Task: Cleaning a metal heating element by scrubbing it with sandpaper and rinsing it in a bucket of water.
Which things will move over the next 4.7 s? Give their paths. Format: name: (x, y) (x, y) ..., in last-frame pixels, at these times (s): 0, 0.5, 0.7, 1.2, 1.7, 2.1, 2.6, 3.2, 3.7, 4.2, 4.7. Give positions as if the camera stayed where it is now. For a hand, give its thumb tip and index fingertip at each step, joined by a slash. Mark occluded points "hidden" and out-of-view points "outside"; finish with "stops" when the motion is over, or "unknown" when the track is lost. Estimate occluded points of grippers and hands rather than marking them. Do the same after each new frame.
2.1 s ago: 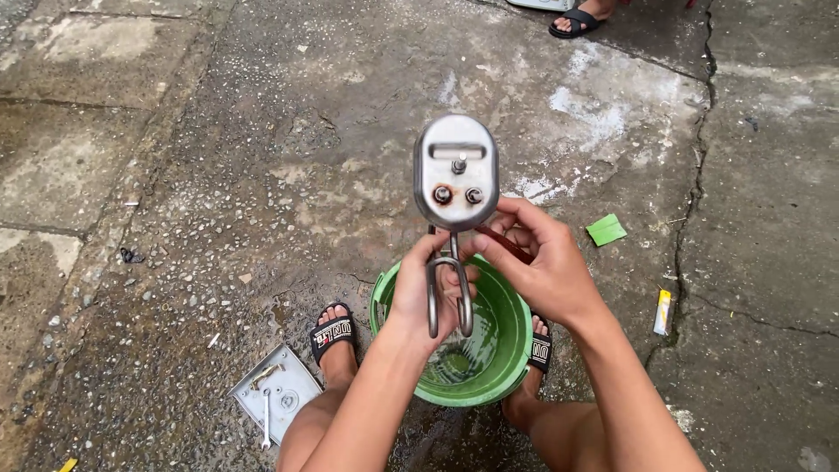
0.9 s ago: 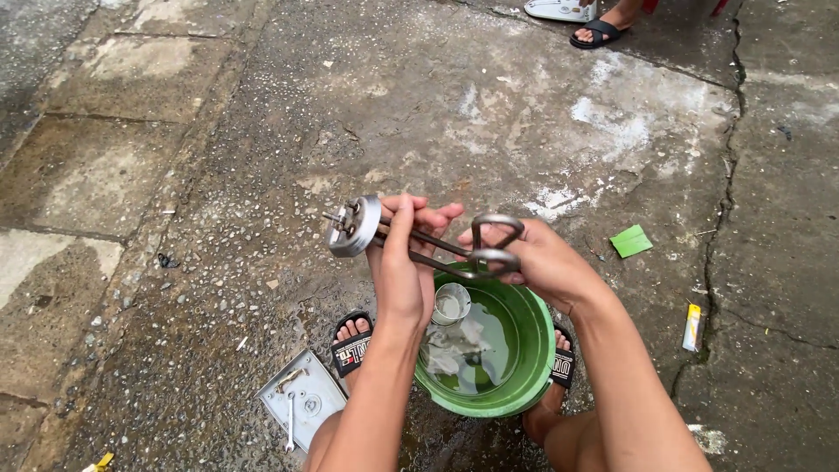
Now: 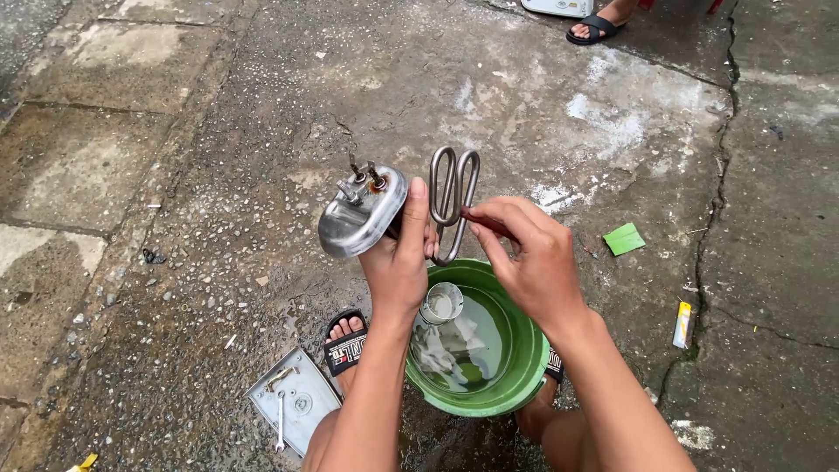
metal heating element with oval flange: (400, 216) (385, 218) (385, 222) (413, 224) (428, 252) (431, 244) (483, 169) (457, 235) (463, 257) (466, 260) (464, 264)
folded reddish-brown sandpaper: (482, 222) (434, 255) (435, 258) (464, 221) (488, 243) (480, 280) (492, 243) (494, 244) (491, 268) (486, 250) (486, 253)
left hand: (415, 177)/(432, 231) (398, 192)/(411, 210) (385, 187)/(412, 249) (409, 173)/(409, 209) (431, 189)/(436, 212) (412, 181)/(460, 197) (430, 240)/(478, 175) (429, 203)/(457, 227) (438, 208)/(465, 241) (448, 206)/(479, 240) (448, 209)/(482, 237)
right hand: (471, 224)/(468, 213) (447, 266)/(439, 264) (440, 263)/(431, 259) (484, 232)/(472, 231) (492, 248)/(480, 234) (473, 290)/(463, 283) (490, 238)/(480, 224) (483, 250)/(484, 228) (491, 279)/(488, 276) (493, 257)/(494, 260) (485, 264)/(488, 264)

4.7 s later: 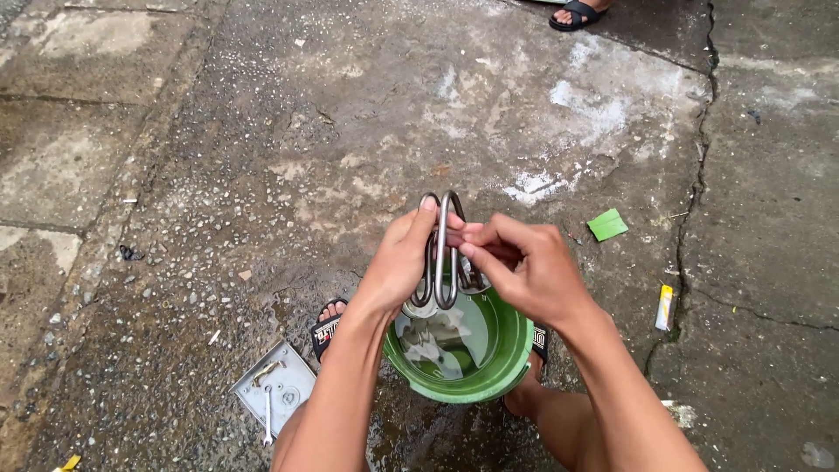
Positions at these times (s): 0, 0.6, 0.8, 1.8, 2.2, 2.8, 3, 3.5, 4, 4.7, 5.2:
metal heating element with oval flange: (444, 253) (429, 242) (433, 241) (400, 207) (394, 184) (400, 186) (400, 183) (420, 181) (424, 176) (424, 183) (483, 218)
folded reddish-brown sandpaper: (465, 241) (480, 297) (467, 309) (476, 272) (487, 237) (461, 255) (466, 250) (474, 239) (479, 257) (463, 245) (450, 236)
left hand: (426, 198)/(461, 226) (423, 205)/(428, 222) (424, 202)/(430, 220) (337, 180)/(376, 195) (296, 192)/(352, 200) (321, 205)/(358, 211) (326, 206)/(356, 207) (343, 198)/(377, 202) (300, 203)/(379, 196) (381, 186)/(425, 215) (409, 183)/(451, 223)
right hand: (465, 253)/(468, 253) (501, 295)/(497, 296) (477, 311)/(472, 320) (468, 271)/(481, 258) (477, 239)/(476, 218) (471, 241)/(448, 211) (471, 236)/(450, 208) (471, 215)/(454, 215) (431, 262)/(429, 236) (488, 221)/(468, 205) (454, 250)/(456, 232)

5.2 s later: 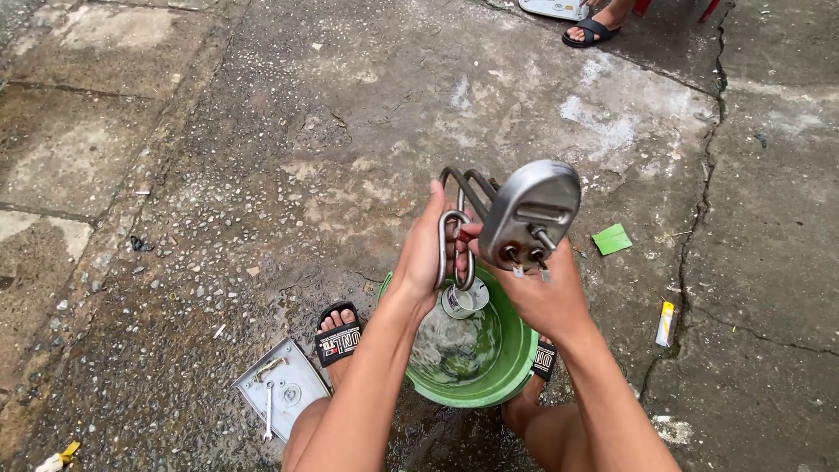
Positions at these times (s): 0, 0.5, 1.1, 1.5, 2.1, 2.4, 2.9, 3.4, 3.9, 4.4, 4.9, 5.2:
metal heating element with oval flange: (498, 220) (489, 232) (512, 228) (508, 234) (434, 193) (436, 185) (455, 192) (446, 173) (447, 172) (447, 174) stops
folded reddish-brown sandpaper: (468, 233) (462, 239) (456, 246) (453, 256) (494, 224) (452, 230) (444, 236) (444, 246) (427, 240) stops
left hand: (429, 182)/(466, 223) (433, 171)/(466, 215) (434, 167)/(475, 205) (437, 170)/(476, 208) (349, 169)/(400, 192) (344, 177)/(399, 192) (342, 177)/(399, 190) (346, 184)/(399, 198) (354, 176)/(407, 200) stops
right hand: (471, 247)/(474, 230) (470, 266)/(468, 264) (460, 247)/(455, 235) (450, 271)/(448, 258) (519, 225)/(521, 211) (480, 244)/(476, 223) (472, 254)/(443, 213) (444, 258)/(423, 220) (440, 259)/(417, 227) stops

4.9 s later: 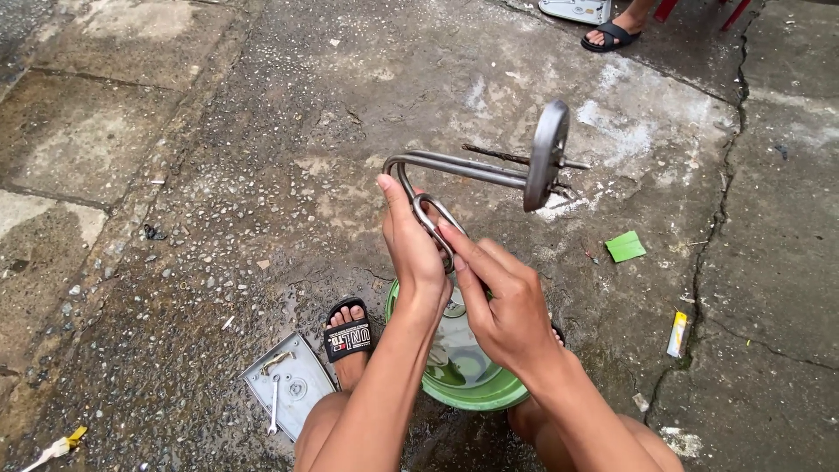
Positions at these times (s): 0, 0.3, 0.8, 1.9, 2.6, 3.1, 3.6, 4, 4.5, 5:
metal heating element with oval flange: (469, 177) (472, 178) (476, 177) (489, 180) (496, 188) (498, 187) (504, 191) (510, 193) (509, 209) (517, 216)
folded reddish-brown sandpaper: (443, 237) (443, 240) (445, 243) (473, 238) (476, 239) (481, 242) (475, 248) (477, 236) (495, 244) (481, 251)
left hand: (377, 176)/(427, 201) (378, 174)/(428, 202) (379, 169)/(426, 202) (446, 172)/(449, 197) (461, 185)/(461, 209) (455, 184)/(454, 204) (456, 186)/(456, 205) (448, 177)/(460, 217) (462, 193)/(472, 240) (446, 200)/(467, 243)
right hand: (459, 259)/(434, 226) (460, 264)/(435, 229) (465, 268)/(439, 234) (478, 248)/(471, 228) (482, 243)/(479, 224) (493, 256)/(488, 234) (481, 254)/(479, 232) (480, 240)/(478, 222) (509, 253)/(496, 238) (490, 255)/(473, 235)

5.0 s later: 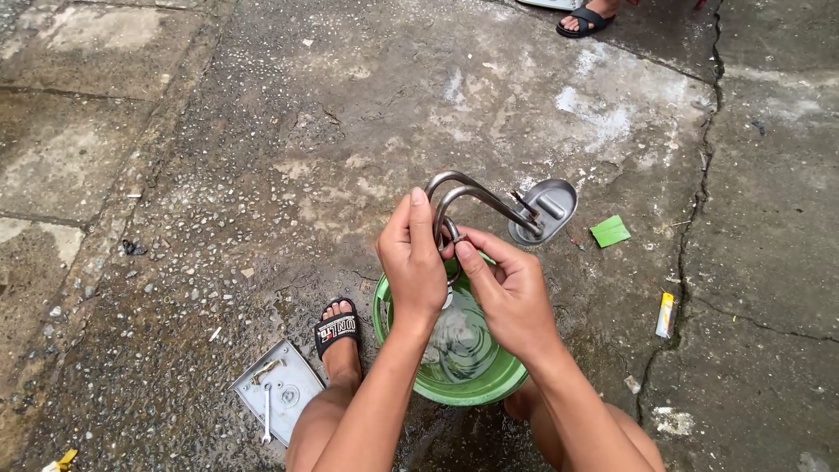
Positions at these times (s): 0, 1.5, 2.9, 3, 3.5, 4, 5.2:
metal heating element with oval flange: (488, 207) (505, 227) (514, 228) (516, 227) (530, 245) (438, 193) (472, 264)
folded reddish-brown sandpaper: (456, 244) hidden (472, 263) (474, 257) (515, 301) (567, 236) (506, 222)
left hand: (415, 195)/(441, 237) (425, 220)/(441, 213) (412, 223)/(433, 213) (420, 224)/(442, 212) (484, 282)/(494, 294) (490, 232)/(454, 215) (486, 237)/(460, 246)
right hand: (465, 248)/(447, 228) (464, 265)/(451, 263) (463, 271)/(453, 271) (464, 269)/(457, 273) (510, 317)/(499, 306) (579, 216)/(539, 200) (522, 221)/(488, 228)

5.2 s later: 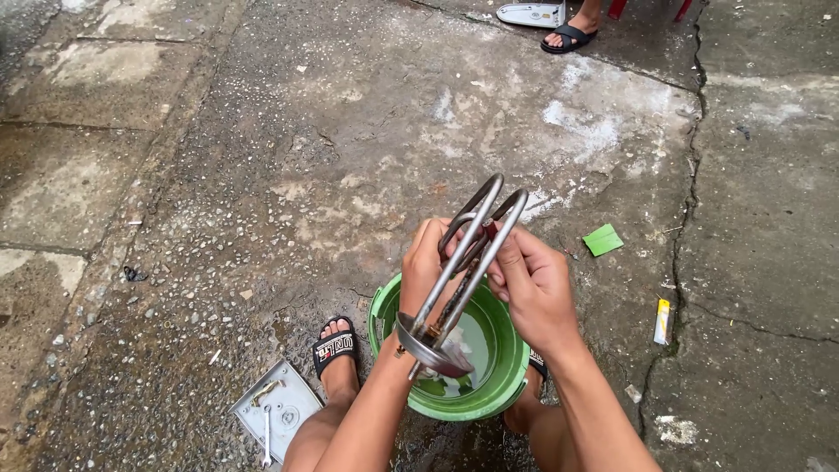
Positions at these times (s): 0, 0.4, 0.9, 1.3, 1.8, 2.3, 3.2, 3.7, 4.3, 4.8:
metal heating element with oval flange: (459, 275) (477, 288) (461, 276) (479, 289) (452, 275) (421, 213) (448, 259) (452, 295) (474, 241) (492, 268)
folded reddish-brown sandpaper: (489, 233) (487, 238) (492, 233) (489, 228) (486, 239) (527, 229) hidden hidden (497, 248) (525, 247)
left hand: (472, 248)/(447, 258) (478, 248)/(451, 264) (468, 250)/(441, 261) (466, 248)/(444, 263) (470, 259)/(461, 260) (423, 257)/(402, 260) (430, 273)/(418, 267) (419, 293)/(420, 297) (431, 248)/(453, 241) (462, 264)/(475, 254)
right hand: (504, 231)/(472, 239) (502, 234)/(497, 258) (505, 219)/(491, 262) (500, 218)/(472, 246) (496, 224)/(484, 263) (540, 231)/(537, 251) (476, 269)/(479, 264) (474, 298)/(479, 296) (495, 231)/(484, 226) (531, 218)/(502, 222)

